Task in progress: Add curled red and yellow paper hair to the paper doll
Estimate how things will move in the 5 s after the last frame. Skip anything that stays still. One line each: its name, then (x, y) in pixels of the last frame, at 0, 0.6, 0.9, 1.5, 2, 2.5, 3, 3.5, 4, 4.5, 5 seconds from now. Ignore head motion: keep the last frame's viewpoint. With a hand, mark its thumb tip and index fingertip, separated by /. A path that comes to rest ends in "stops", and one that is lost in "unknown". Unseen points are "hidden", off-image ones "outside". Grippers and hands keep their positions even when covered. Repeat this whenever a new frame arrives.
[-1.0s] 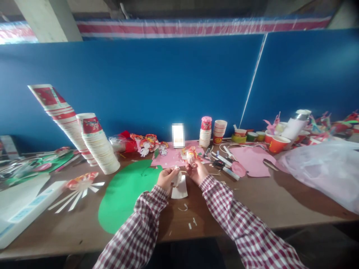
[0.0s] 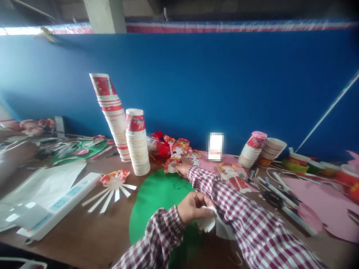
white paper doll cutout: (207, 220) (199, 199) (202, 202) (209, 203) (207, 200) (207, 201) (208, 201) (207, 200) (207, 203) (205, 200) (206, 196)
left hand: (214, 214)/(212, 210) (205, 189)/(202, 188) (207, 190)/(201, 183) (209, 196)/(204, 188) (207, 194)/(202, 186) (208, 194)/(202, 186) (209, 197)/(206, 188) (207, 193)/(201, 184) (210, 196)/(204, 188) (204, 192)/(200, 185) (204, 191)/(200, 183)
right hand: (172, 165)/(177, 165) (201, 168)/(198, 166) (210, 194)/(207, 192) (213, 191)/(210, 193) (214, 190)/(211, 189) (212, 193)/(208, 192) (211, 194)/(212, 198) (214, 191)/(212, 188) (213, 196)/(212, 196) (224, 186)/(216, 182) (214, 190)/(212, 184)

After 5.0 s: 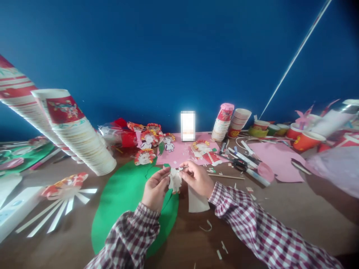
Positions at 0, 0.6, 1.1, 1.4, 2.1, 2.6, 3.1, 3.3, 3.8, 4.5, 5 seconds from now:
white paper doll cutout: (175, 180) (189, 180) (197, 192) stops
left hand: (172, 176)/(170, 168) (173, 179)/(174, 174) (203, 220)/(201, 221) (202, 220)/(201, 221) (199, 215)/(199, 217) (197, 214)/(195, 217) (197, 213)/(198, 211) (197, 213)/(198, 211) (197, 214)/(201, 208) (197, 214)/(200, 210) (198, 214)/(202, 206)
right hand: (182, 172)/(180, 166) (195, 175)/(193, 170) (203, 185)/(201, 183) (202, 186)/(199, 185) (203, 186)/(199, 186) stops

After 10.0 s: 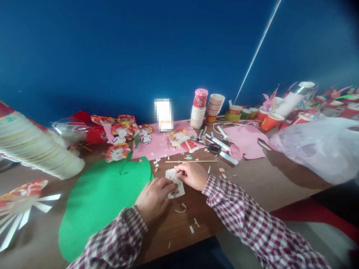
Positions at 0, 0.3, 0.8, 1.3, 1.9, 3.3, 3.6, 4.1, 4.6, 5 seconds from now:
white paper doll cutout: (175, 184) (175, 183) (174, 182) (173, 182) (173, 182) (173, 182) (172, 182) (170, 180) (167, 180) (166, 180)
left hand: (166, 194)/(178, 188) (168, 192)/(178, 189) (167, 193)/(178, 187) (167, 194)/(177, 186) (167, 193)/(177, 186) (167, 194)/(177, 187) (167, 193)/(177, 187) (164, 182)/(165, 168) (170, 181)/(168, 171) (170, 181)/(168, 172)

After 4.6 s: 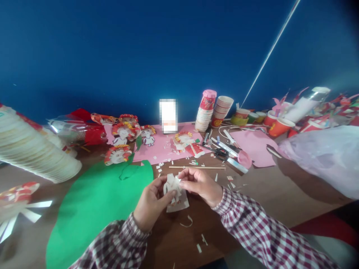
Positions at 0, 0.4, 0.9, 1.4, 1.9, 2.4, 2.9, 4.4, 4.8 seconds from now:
left hand: (177, 190)/(174, 178) (176, 191)/(174, 179) (176, 191)/(175, 178) (176, 192)/(173, 178) (175, 190)/(172, 177) (175, 190)/(173, 177) (175, 191)/(173, 177) (169, 192)/(172, 187) (177, 206)/(179, 205)
right hand: (181, 185)/(180, 179) (180, 186)/(179, 180) (180, 186)/(179, 180) (179, 187)/(178, 181) (178, 192)/(177, 186) (178, 193)/(178, 186) (179, 193)/(178, 186) (183, 186)/(182, 182) (185, 188)/(180, 183)

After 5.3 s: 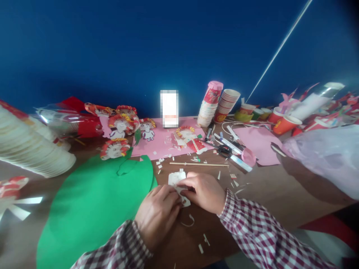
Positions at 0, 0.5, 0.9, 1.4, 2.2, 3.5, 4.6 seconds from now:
left hand: (177, 204)/(180, 201) (176, 205)/(178, 198) (177, 205)/(177, 199) (170, 195)/(176, 189) (171, 198)/(178, 190) (170, 199)/(176, 194) (172, 196)/(180, 192)

